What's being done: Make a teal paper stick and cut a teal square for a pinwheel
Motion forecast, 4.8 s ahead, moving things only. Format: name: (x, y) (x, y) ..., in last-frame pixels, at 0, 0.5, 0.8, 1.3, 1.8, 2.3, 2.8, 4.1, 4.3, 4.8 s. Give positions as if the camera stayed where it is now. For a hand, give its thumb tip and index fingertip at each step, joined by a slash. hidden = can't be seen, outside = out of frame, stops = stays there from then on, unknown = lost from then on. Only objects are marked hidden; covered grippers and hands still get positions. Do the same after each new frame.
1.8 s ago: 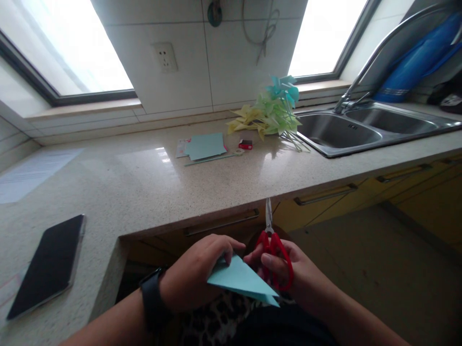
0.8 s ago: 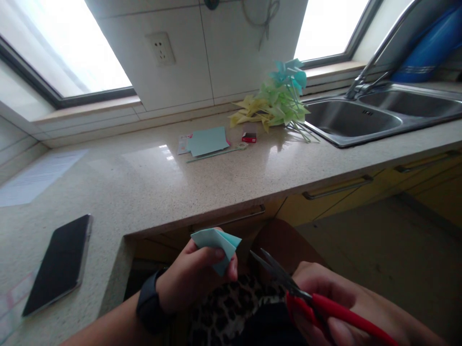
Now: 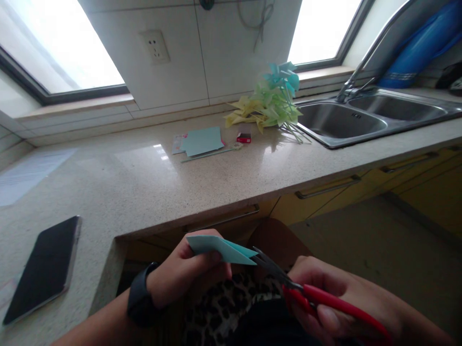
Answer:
folded teal paper square: (222, 249) (237, 280) (237, 285) (238, 282) (239, 286) (239, 286) (238, 286) (241, 288) stops
red-handled scissors: (302, 291) (326, 317) (321, 318) (317, 316) (317, 317) (316, 317) (316, 314) (311, 314) (309, 313) (306, 314)
left hand: (224, 252)/(228, 264) (237, 281)/(240, 301) (236, 292)/(245, 304) (237, 287)/(262, 279) (239, 293)/(263, 293) (239, 291)/(262, 292) (238, 292)/(263, 289) (240, 298)/(264, 293) stops
right hand: (323, 323)/(318, 329) outside outside outside outside outside outside/(344, 344) outside/(341, 345) outside/(340, 344) outside/(340, 341)

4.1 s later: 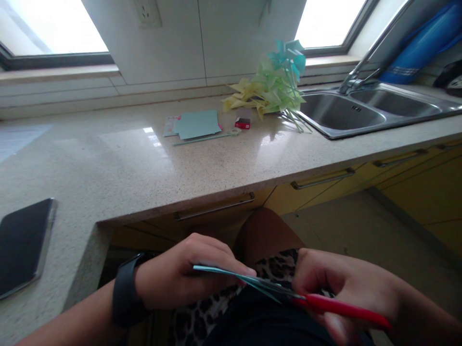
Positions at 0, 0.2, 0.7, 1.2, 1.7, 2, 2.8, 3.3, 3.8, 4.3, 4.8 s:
folded teal paper square: (237, 276) (237, 276) (238, 278) (240, 280) (242, 282) (242, 282) (242, 285) (242, 284) (235, 259) (231, 248) (230, 248)
red-handled scissors: (307, 300) (305, 299) (303, 301) (297, 299) (295, 301) (293, 302) (291, 302) (289, 300) (332, 287) (328, 293) (326, 292)
left hand: (235, 286)/(261, 281) (236, 286)/(261, 280) (237, 286)/(263, 280) (239, 293)/(264, 285) (241, 294)/(267, 286) (240, 296)/(267, 287) (242, 297)/(267, 289) (243, 298)/(270, 290) (241, 272)/(258, 269) (236, 254)/(245, 272) (236, 253)/(245, 270)
right hand: (336, 345)/(334, 329) outside/(333, 328) outside/(334, 325) outside/(329, 324) outside/(322, 325) outside/(320, 326) outside/(316, 324) outside/(315, 323) (392, 341)/(352, 318) (379, 344)/(345, 331) (373, 340)/(345, 331)

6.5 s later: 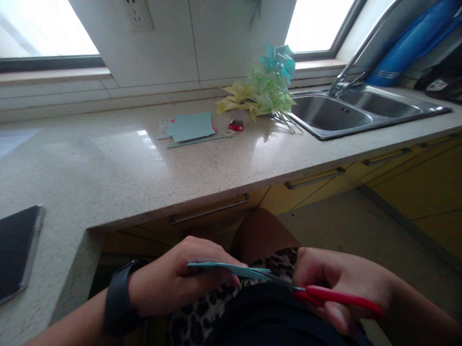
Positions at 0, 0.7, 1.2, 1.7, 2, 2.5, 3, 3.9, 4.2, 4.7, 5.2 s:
folded teal paper square: (230, 268) (232, 271) (235, 275) (235, 276) (235, 278) (238, 284) (239, 287) (239, 286) (239, 286) (238, 286) (232, 251)
red-handled scissors: (306, 291) (304, 291) (303, 294) (297, 294) (296, 296) (292, 298) (288, 300) (280, 299) (279, 299) (278, 299) (291, 239)
left hand: (231, 275)/(245, 291) (232, 279)/(250, 282) (236, 282)/(257, 286) (238, 288)/(257, 284) (238, 289)/(258, 289) (241, 297)/(260, 302) (242, 297)/(261, 302) (241, 298)/(262, 299) (242, 300)/(264, 298) (240, 301)/(262, 303) (238, 268)/(251, 258)
right hand: (337, 333)/(329, 318) (329, 332)/(329, 315) (330, 341)/(332, 311) (327, 342)/(328, 312) outside/(330, 313) outside/(326, 317) outside/(317, 315) outside/(314, 321) outside/(313, 312) outside/(312, 315) (295, 283)/(307, 276)

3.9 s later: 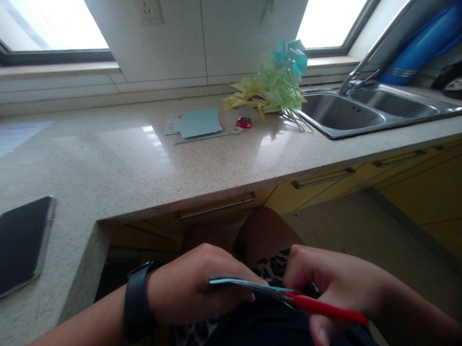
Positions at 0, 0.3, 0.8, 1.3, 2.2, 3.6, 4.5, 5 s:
folded teal paper square: (250, 284) (250, 284) (249, 284) (242, 249) (224, 216) (233, 213) (230, 208) (225, 209)
red-handled scissors: (296, 300) (295, 300) (294, 300) (305, 239) (256, 154) stops
left hand: (253, 297)/(274, 299) (254, 299)/(275, 298) (252, 299)/(274, 302) (250, 266)/(262, 257) (227, 213)/(222, 199) (239, 236)/(230, 204) (220, 207)/(227, 207) (215, 203)/(219, 203)
right hand: outside/(327, 324) outside/(326, 314) outside/(325, 318) (307, 284)/(319, 277) (261, 154)/(262, 158) (229, 212)/(226, 214) (248, 200)/(246, 210) (260, 203)/(259, 184)

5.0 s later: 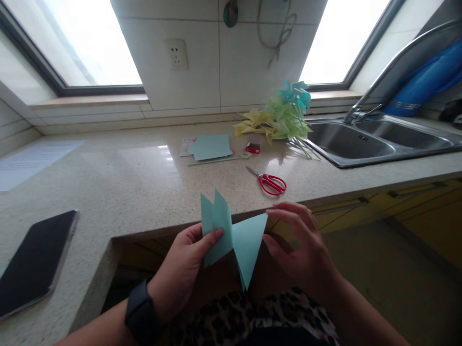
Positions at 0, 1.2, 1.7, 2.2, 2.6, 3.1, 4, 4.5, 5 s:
folded teal paper square: (233, 236) (228, 247) (238, 253) (237, 243) (232, 245) (235, 247) (225, 187) stops
left hand: (224, 229)/(227, 229) (217, 225)/(223, 236) (219, 225)/(222, 236) (222, 223)/(222, 222) (223, 226)/(223, 222) (221, 223)/(221, 219) (202, 223)/(212, 215) (218, 232)/(228, 206) (232, 225)/(236, 200)
right hand: (268, 233)/(267, 213) (249, 265)/(249, 263) (269, 226)/(266, 237) (261, 230)/(267, 211) (274, 241)/(247, 233) (262, 239)/(259, 234) (238, 177)/(232, 176) (273, 176)/(268, 174) (270, 188)/(279, 194)

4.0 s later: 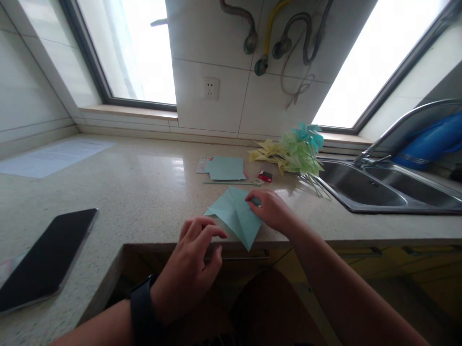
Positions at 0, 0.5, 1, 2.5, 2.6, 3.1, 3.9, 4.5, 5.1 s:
folded teal paper square: (237, 211) (238, 212) (238, 212) (247, 222) (248, 222) (249, 219) (244, 220) (243, 219) (239, 219)
red-handled scissors: (277, 212) (276, 210) (278, 215) (266, 243) (266, 242) (266, 239) (263, 238) (263, 234) (261, 233)
left hand: (215, 247)/(226, 240) (228, 259)/(241, 233) (241, 254)/(247, 228) (248, 251)/(242, 251) (248, 251)/(241, 251) (248, 252)/(246, 251) (245, 246)/(243, 248) (238, 235)/(226, 242) (243, 242)/(237, 255)
right hand: (250, 204)/(245, 202) (285, 209)/(279, 206) (280, 220)/(289, 228) (248, 251)/(253, 249) (248, 249)/(252, 249) (247, 246)/(252, 244) (245, 247)/(253, 245) (245, 242)/(253, 241) (244, 241)/(250, 240)

